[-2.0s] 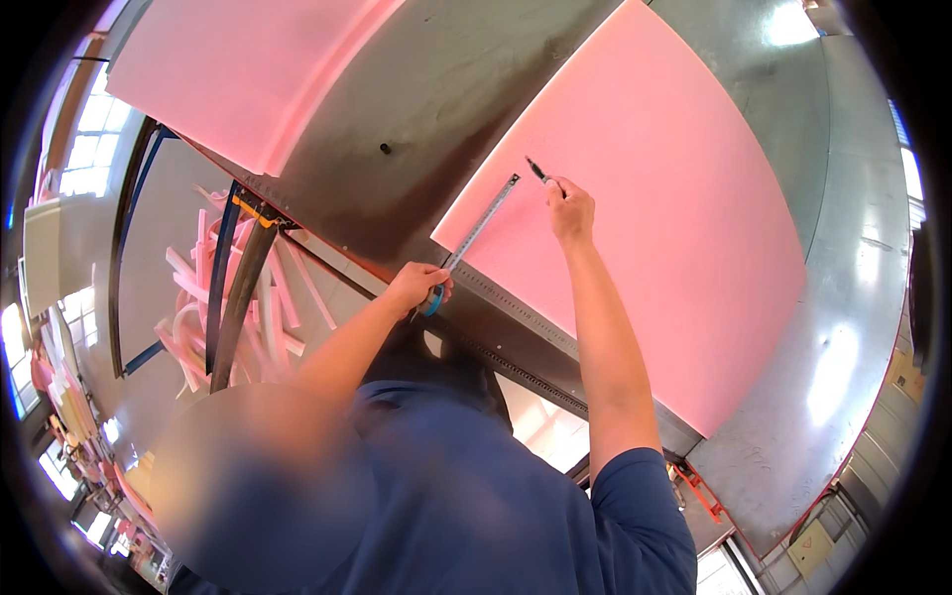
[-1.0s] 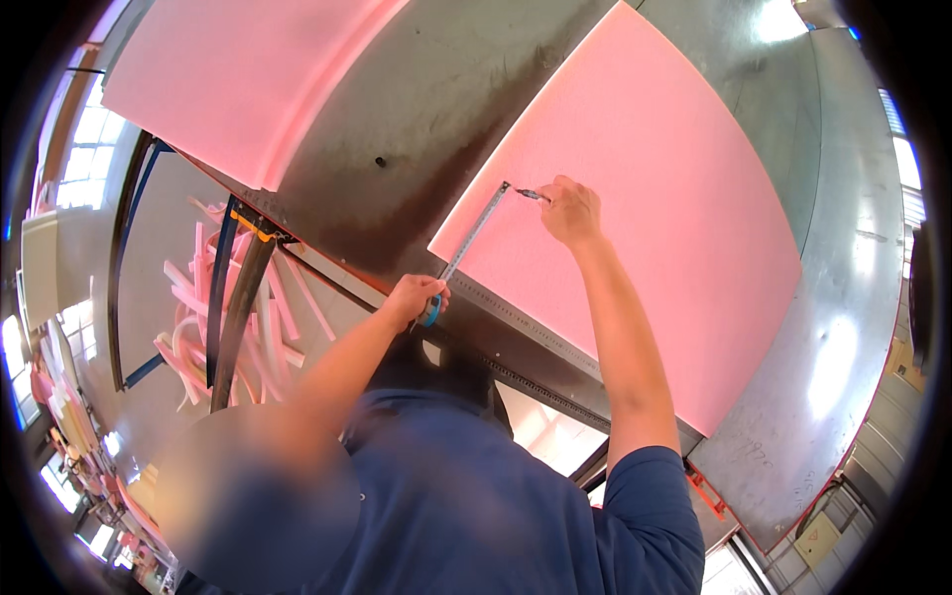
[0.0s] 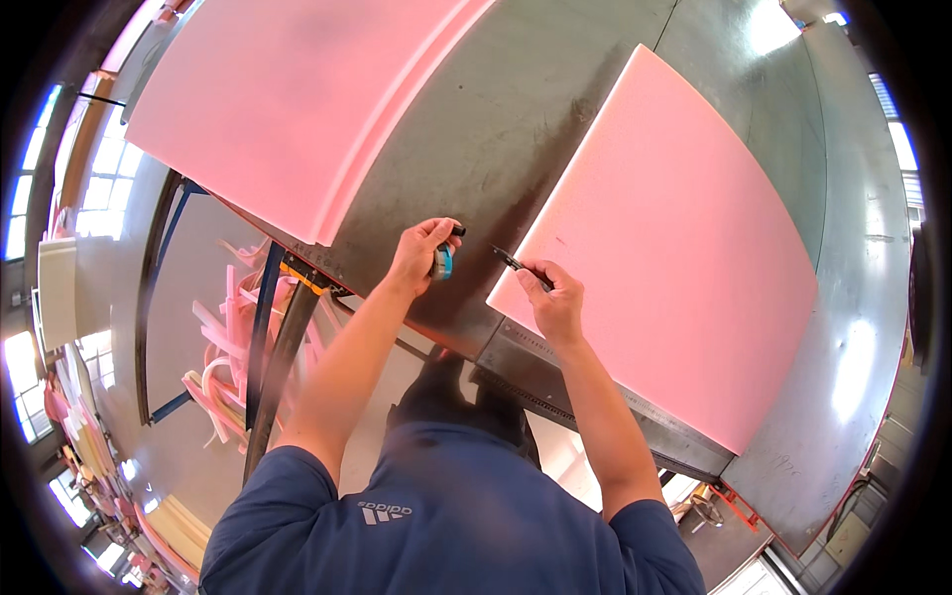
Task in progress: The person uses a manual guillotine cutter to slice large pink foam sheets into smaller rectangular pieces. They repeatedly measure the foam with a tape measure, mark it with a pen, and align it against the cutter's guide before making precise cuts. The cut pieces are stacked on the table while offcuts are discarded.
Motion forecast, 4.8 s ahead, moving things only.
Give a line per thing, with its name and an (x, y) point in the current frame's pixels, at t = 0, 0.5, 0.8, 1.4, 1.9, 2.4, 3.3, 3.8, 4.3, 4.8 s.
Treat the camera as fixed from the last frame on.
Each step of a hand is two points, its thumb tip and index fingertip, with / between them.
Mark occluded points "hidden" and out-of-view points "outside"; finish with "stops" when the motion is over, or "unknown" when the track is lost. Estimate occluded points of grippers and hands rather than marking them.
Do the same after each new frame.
blue tape measure: (442, 263) (451, 294) (398, 206) (390, 185) (426, 175) stops
black marker pen: (525, 269) (504, 281) (426, 178) (452, 160) stops
small black pen cap: (458, 231) (479, 268) hidden hidden hidden hidden hidden hidden hidden hidden
large pink foam sheet: (677, 250) (677, 250) (677, 250) (677, 250) (709, 258) (714, 263) (693, 299) (706, 282) (708, 277) (718, 264)
grey metal sliding cutter table: (595, 33) (595, 33) (595, 33) (595, 33) (671, 29) (684, 28) (672, 82) (685, 64) (696, 61) (705, 57)
left hand: (451, 220)/(459, 228) (472, 255)/(474, 264) (397, 170)/(397, 184) (389, 169)/(367, 169) (499, 270)/(503, 235) (497, 265)/(501, 233) (514, 250)/(519, 228) (527, 253)/(534, 228) (529, 251)/(535, 227) (523, 251)/(527, 228)
right hand: (523, 275)/(526, 270) (501, 281)/(506, 274) (567, 309)/(589, 295) (605, 378)/(634, 372) (601, 369)/(630, 359) (596, 365)/(624, 356) (619, 353)/(643, 346) (623, 349)/(650, 342) stops

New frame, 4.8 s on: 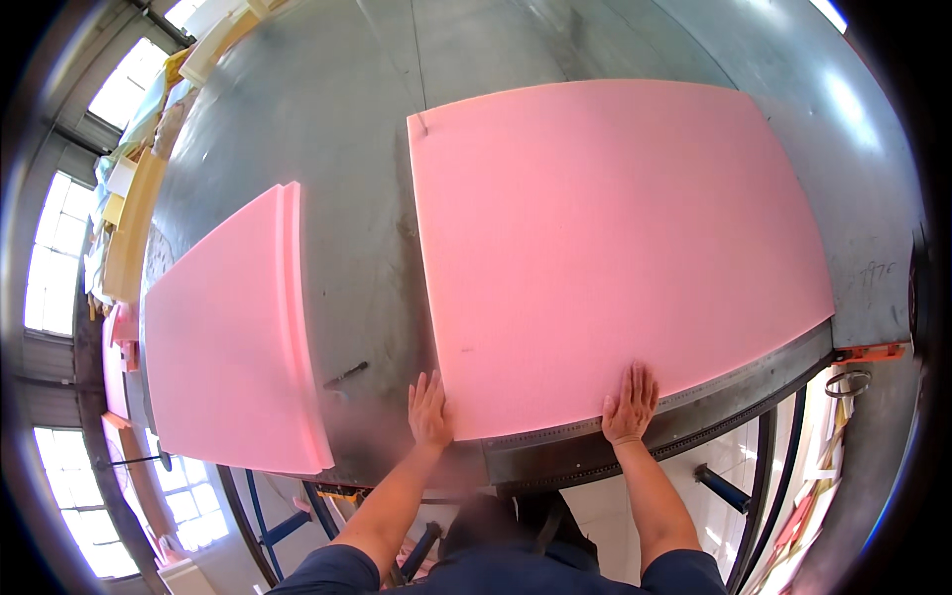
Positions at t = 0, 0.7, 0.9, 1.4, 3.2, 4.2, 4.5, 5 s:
large pink foam sheet: (613, 245) (630, 253) (636, 256) (645, 260) (634, 272) (628, 282) stops
grey metal sliding cutter table: (387, 107) (404, 105) (416, 104) (417, 109) (391, 150) (366, 161) (364, 164) (359, 165)
left hand: (450, 401)/(442, 378) (454, 390)/(445, 368) (458, 383)/(449, 360) (458, 374)/(451, 353) unknown
right hand: (610, 398)/(631, 367) (612, 389)/(633, 360) (616, 381)/(635, 354) (618, 374)/(638, 347) (617, 366)/(637, 342) stops

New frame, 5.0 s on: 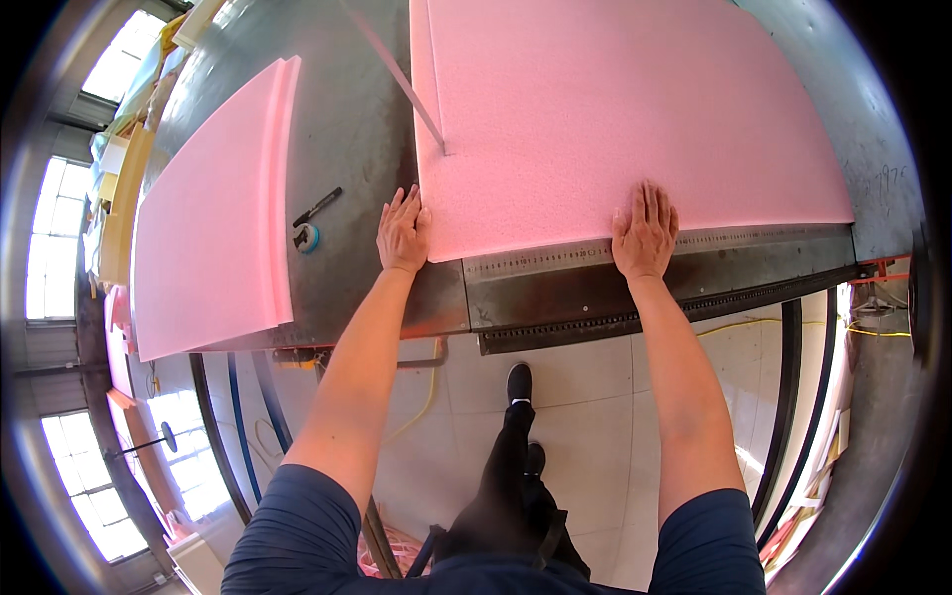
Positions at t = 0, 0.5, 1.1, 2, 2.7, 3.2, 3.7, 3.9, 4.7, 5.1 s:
large pink foam sheet: (622, 92) (623, 93) (623, 94) (616, 95) (599, 68) (585, 58) (561, 62) (552, 62) (557, 74) (597, 62)
narrow pink foam strip: hidden hidden hidden (425, 73) (427, 77) (427, 76) (427, 86) (431, 87) (437, 91) (433, 76)
grey metal sliding cutter table: (369, 18) (367, 18) (367, 16) outside outside outside outside outside outside outside
left hand: (426, 209)/(418, 189) (424, 210)/(418, 190) (424, 212)/(418, 191) (430, 232)/(420, 208) (433, 241)/(422, 215) (433, 245)/(422, 218) (438, 249)/(426, 221) (438, 238)/(422, 216) (451, 157)/(447, 163) (456, 158)/(454, 159)
right hand: (622, 213)/(642, 184) (622, 215)/(641, 184) (623, 217)/(642, 187) (624, 235)/(645, 203) (624, 244)/(645, 211) (622, 247)/(644, 215) (627, 248)/(647, 214) (631, 247)/(649, 213) (620, 235)/(635, 205) (443, 148)/(437, 144)

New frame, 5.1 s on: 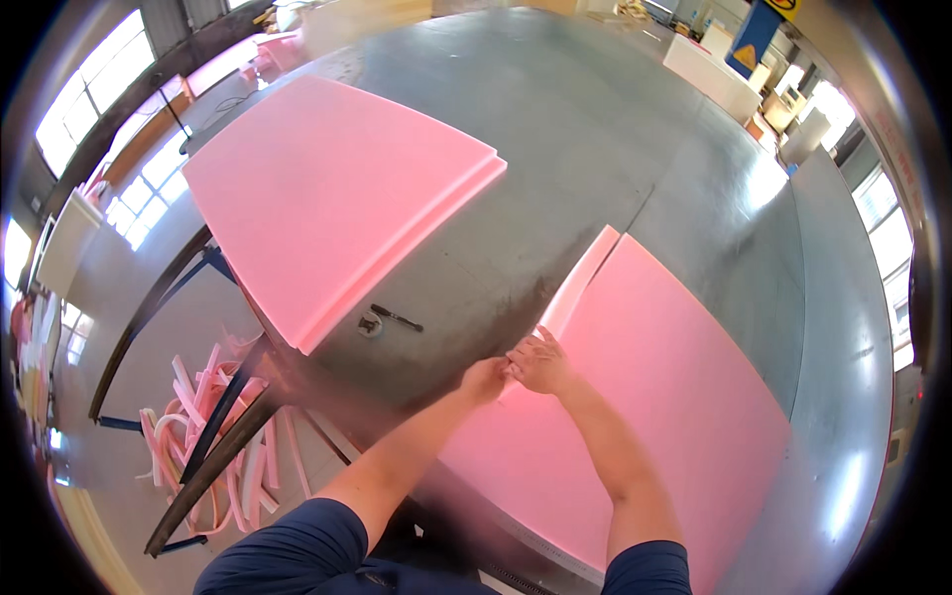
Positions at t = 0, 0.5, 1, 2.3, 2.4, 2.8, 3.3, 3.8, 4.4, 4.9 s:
large pink foam sheet: (632, 416) (632, 416) (632, 416) outside outside hidden hidden hidden hidden outside
narrow pink foam strip: (565, 300) (579, 317) (496, 337) hidden hidden hidden hidden hidden hidden hidden
left hand: (513, 372)/(513, 366) (524, 387)/(512, 387) (453, 347)/(447, 285) (329, 514)/(336, 487) (337, 594)/(338, 589) unknown
right hand: (511, 366)/(512, 354) (559, 342)/(562, 351) (631, 370)/(591, 352) unknown

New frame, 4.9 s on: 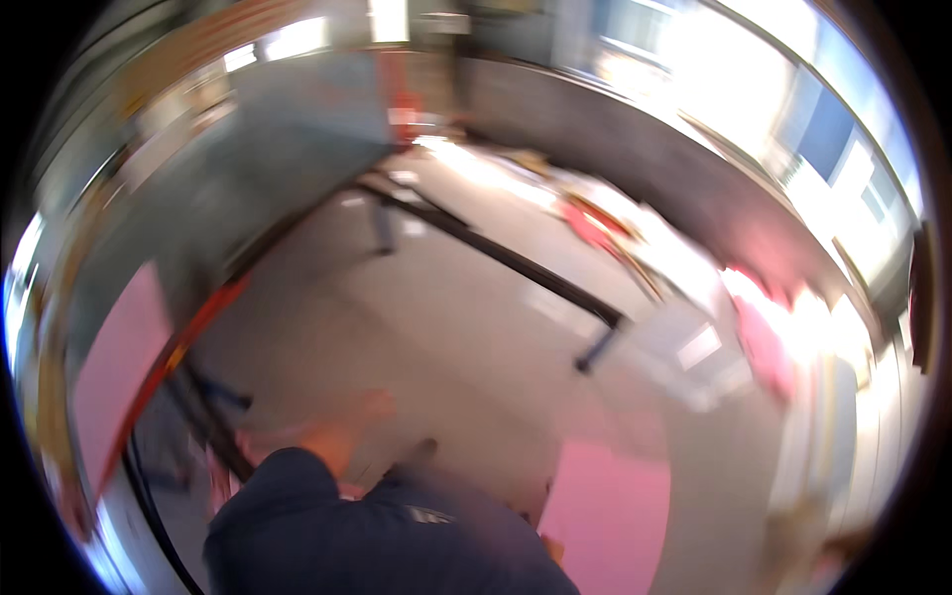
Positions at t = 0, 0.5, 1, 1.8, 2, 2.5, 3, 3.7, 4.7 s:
large pink foam sheet: (119, 364) (119, 364) (119, 364) (119, 364) (140, 375) (110, 363) (90, 327) (179, 138) (274, 184)
left hand: (403, 419)/(397, 407) (325, 483)/(321, 483) (258, 400)/(259, 409) (174, 397)/(178, 405) (160, 393)/(165, 397) (115, 363)/(119, 361) (80, 395)/(72, 412) (98, 171)/(102, 168) (204, 235)/(210, 237)
right hand: (533, 539)/(538, 542) (506, 395)/(508, 401) (417, 350)/(417, 350) (215, 333)/(219, 335) (189, 346)/(195, 351) (116, 333)/(118, 337) (85, 260)/(84, 263) (300, 61)/(301, 56) (370, 165)/(380, 163)

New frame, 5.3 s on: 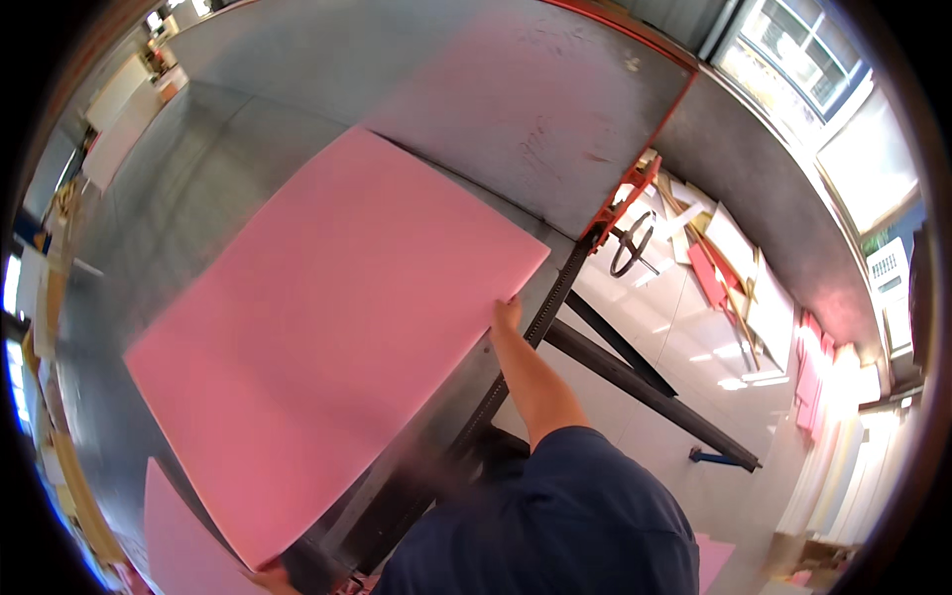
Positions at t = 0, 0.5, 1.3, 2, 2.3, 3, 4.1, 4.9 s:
large pink foam sheet: (327, 335) (350, 319) (337, 323) (338, 315) (342, 315) (329, 317) (293, 368) (332, 342)
left hand: (239, 557)/(249, 542) (300, 492)/(315, 493) (323, 500)/(322, 494) (318, 488)/(320, 481) (320, 491)/(320, 484) (370, 465)/(371, 455) (301, 557)/(303, 557) (297, 532)/(300, 531)
right hand: (498, 298)/(506, 287) (481, 308)/(508, 299) (492, 280)/(513, 266) (489, 273)/(510, 261) (492, 277)/(513, 263) (504, 275)/(521, 269) (434, 355)/(442, 371) (411, 404)/(412, 411)

